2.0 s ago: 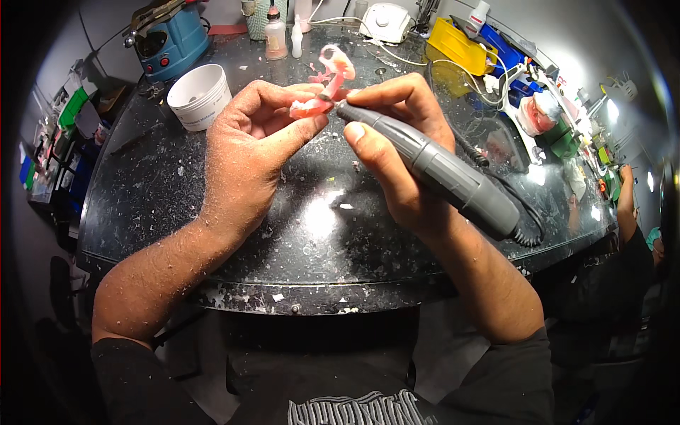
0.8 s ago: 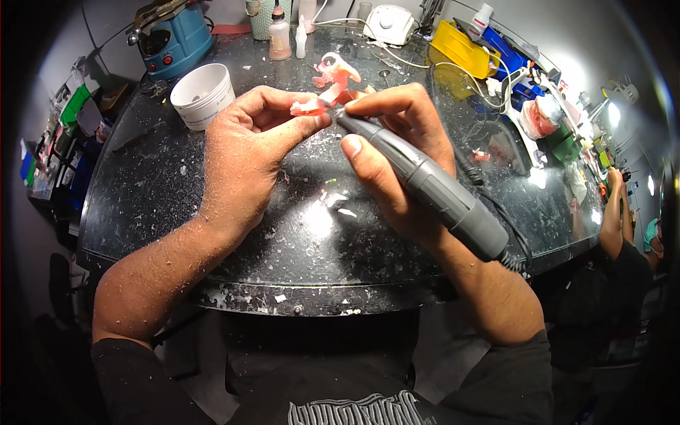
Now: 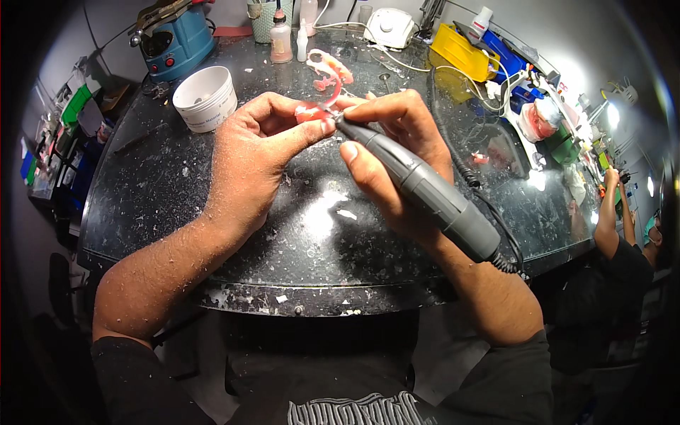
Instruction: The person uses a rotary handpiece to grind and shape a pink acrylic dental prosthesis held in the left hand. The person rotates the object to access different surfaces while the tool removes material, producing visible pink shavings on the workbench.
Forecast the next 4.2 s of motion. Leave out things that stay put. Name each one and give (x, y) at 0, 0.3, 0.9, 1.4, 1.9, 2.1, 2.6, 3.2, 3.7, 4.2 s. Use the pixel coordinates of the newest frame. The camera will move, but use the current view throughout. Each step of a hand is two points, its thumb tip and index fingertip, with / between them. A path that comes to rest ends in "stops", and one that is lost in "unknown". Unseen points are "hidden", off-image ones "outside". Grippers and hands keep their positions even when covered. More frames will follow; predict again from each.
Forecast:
pink acrylic dental prosthesis: (334, 91) (337, 90) (337, 91) (337, 96) (334, 96) (333, 97) (332, 95) (331, 97) (308, 82) (331, 102)
gray corded rotary handpiece: (423, 186) (430, 184) (434, 176) (420, 191) (416, 192) (416, 194) (413, 197) (418, 187) (463, 160) (446, 137)
left hand: (322, 126)/(316, 114) (324, 126)/(318, 114) (322, 125)/(316, 113) (318, 123)/(316, 112) (315, 122)/(315, 113) (316, 120)/(315, 113) (315, 121)/(316, 115) (315, 121)/(315, 112) (283, 96)/(282, 85) (320, 118)/(323, 99)
right hand: (351, 146)/(361, 114) (357, 145)/(367, 113) (359, 144)/(368, 114) (345, 157)/(356, 121) (344, 159)/(347, 120) (342, 164)/(344, 126) (340, 165)/(344, 125) (345, 156)/(352, 120) (410, 120)/(399, 93) (365, 118)/(368, 95)

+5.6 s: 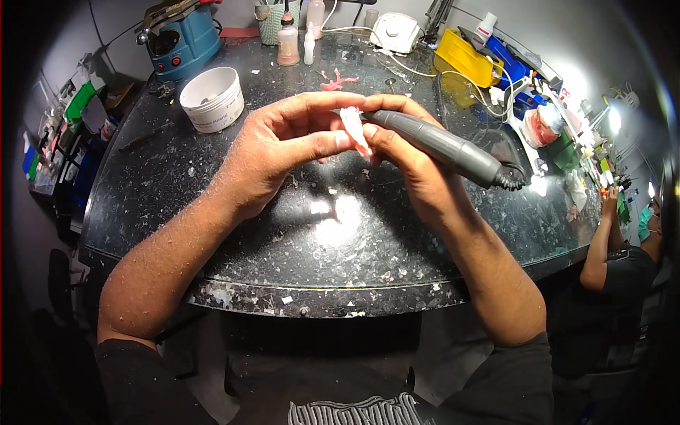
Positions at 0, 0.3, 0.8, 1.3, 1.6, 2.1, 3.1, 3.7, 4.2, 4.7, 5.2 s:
pink acrylic dental prosthesis: (354, 127) (353, 120) (339, 107) (337, 114) stops
gray corded rotary handpiece: (436, 142) (453, 146) (434, 191) (434, 191) (431, 191) (426, 195) (425, 196) (429, 194) (423, 198) (430, 195) (420, 198)
left hand: (344, 142)/(354, 101) (342, 144)/(332, 117) (331, 118)/(327, 102) (335, 117)/(343, 106) (333, 119)/(341, 110) stops
right hand: (373, 124)/(367, 106) (389, 105)/(385, 85) (370, 150)/(386, 113) (364, 151)/(379, 117) (361, 152)/(374, 118) (355, 157)/(370, 119) (362, 154)/(369, 123) (365, 150)/(374, 117) (365, 154)/(372, 122) (370, 150)/(378, 119) (362, 153)/(371, 123)

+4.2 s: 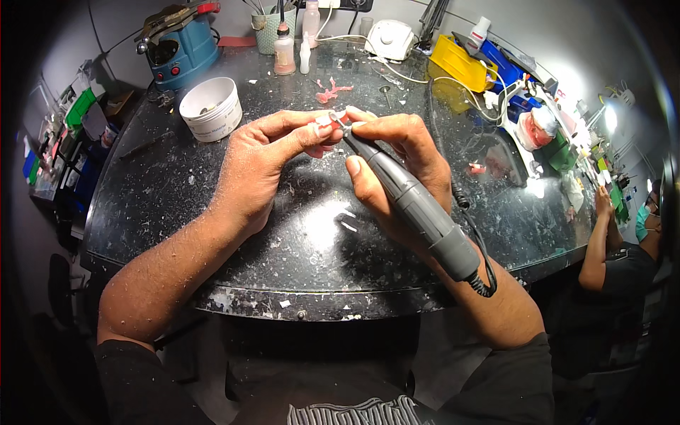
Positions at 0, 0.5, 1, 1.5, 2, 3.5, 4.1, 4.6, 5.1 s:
pink acrylic dental prosthesis: (328, 123) (328, 123) (328, 124) (328, 126) (332, 124) (331, 121) (328, 110) (354, 124) (362, 137)
gray corded rotary handpiece: (414, 203) (421, 200) (411, 204) (422, 195) (424, 196) (425, 196) (433, 184) (452, 162) (439, 137)
left hand: (321, 127)/(332, 120) (324, 129)/(334, 120) (322, 127)/(334, 121) (315, 115)/(337, 113) (320, 122)/(338, 113) (321, 120)/(338, 112) (316, 118)/(329, 105) (328, 130)/(333, 98) (329, 139)/(333, 113)
right hand: (358, 162)/(364, 131) (362, 158)/(369, 128) (355, 162)/(363, 132) (359, 156)/(368, 123) (359, 157)/(368, 123) (364, 155)/(372, 123) (359, 145)/(377, 110) (376, 127)/(386, 102) (385, 121)/(372, 117)

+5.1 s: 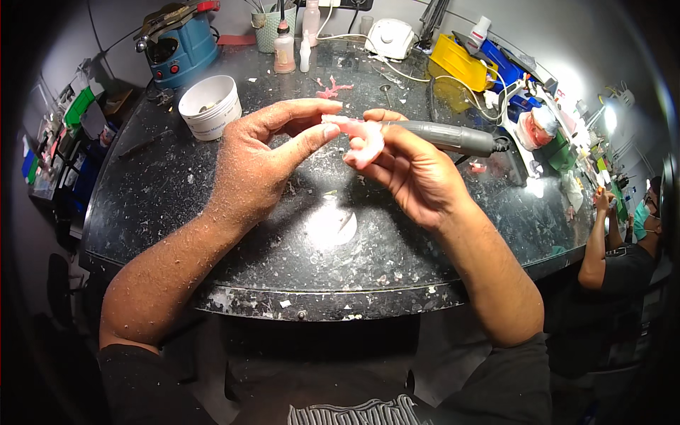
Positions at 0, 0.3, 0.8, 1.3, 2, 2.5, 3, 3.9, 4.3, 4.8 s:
pink acrylic dental prosthesis: (363, 136) (351, 122) (354, 116) (348, 113) (354, 114) (351, 120) (339, 119) (300, 112) stops
gray corded rotary handpiece: (441, 136) (445, 135) (456, 137) (429, 191) (461, 179) (449, 170) (454, 155) (438, 182) (433, 185) (428, 189)
left hand: (330, 138)/(334, 112) (324, 130)/(327, 114) (322, 131)/(329, 118) (322, 131)/(322, 123) (318, 149)/(314, 149) (328, 137)/(332, 105) (337, 150)/(340, 119) (328, 127)/(323, 119) (335, 137)/(323, 118) (331, 142)/(313, 138)
right hand: (386, 120)/(372, 115) (402, 103)/(380, 113) (403, 102)/(386, 104) (361, 155)/(367, 119) (372, 137)/(390, 94) (377, 130)/(380, 94) (391, 113)/(391, 81) (371, 141)/(379, 122) (365, 145)/(374, 128) (358, 147)/(371, 130)

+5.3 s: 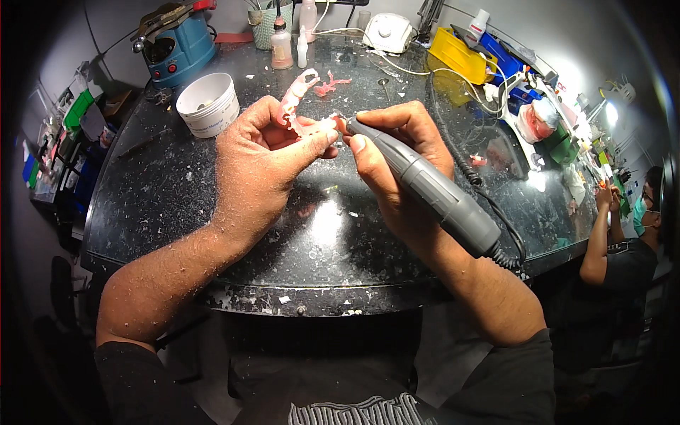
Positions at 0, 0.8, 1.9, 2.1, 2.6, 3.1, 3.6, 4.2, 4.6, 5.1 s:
left hand: (327, 136)/(310, 130) (325, 137)/(309, 134) (326, 140)/(309, 133) (325, 137)/(307, 131) (325, 133)/(310, 125) (326, 133)/(310, 127) (327, 139)/(306, 130) (328, 129)/(319, 111) (324, 124)/(315, 123) (325, 136)/(312, 118)

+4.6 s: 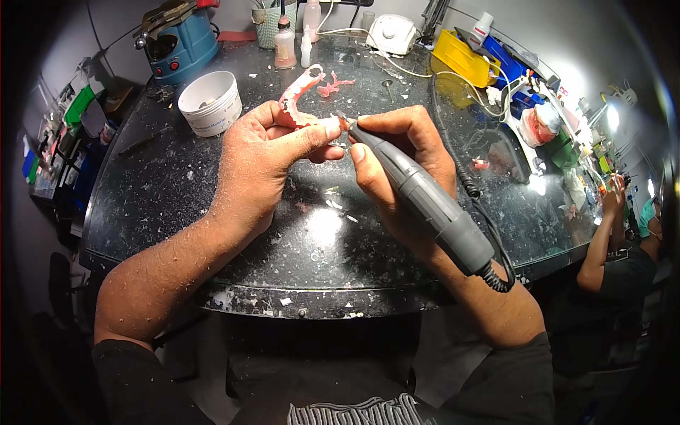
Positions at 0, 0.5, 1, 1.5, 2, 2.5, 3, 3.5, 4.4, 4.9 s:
pink acrylic dental prosthesis: (295, 107) (302, 109) (295, 108) (301, 108) (313, 113) (319, 112) (322, 116) (322, 116) (317, 109) (307, 108)
gray corded rotary handpiece: (424, 197) (425, 194) (417, 207) (412, 206) (449, 182) (455, 171) (449, 176) (443, 177) (436, 185) (431, 194)
left hand: (328, 125)/(319, 124) (330, 138)/(317, 119) (326, 132)/(306, 124) (325, 130)/(303, 122) (328, 129)/(304, 123) (335, 137)/(311, 126) (334, 139)/(312, 130) (334, 138)/(313, 131) (334, 137)/(313, 130) (330, 141)/(310, 130)
right hand: (352, 157)/(366, 127) (351, 156)/(367, 126) (350, 162)/(366, 128) (343, 167)/(357, 129) (374, 138)/(385, 119) (383, 129)/(384, 118) (374, 135)/(378, 122) (366, 140)/(373, 123) (359, 147)/(370, 125) (359, 152)/(372, 125)

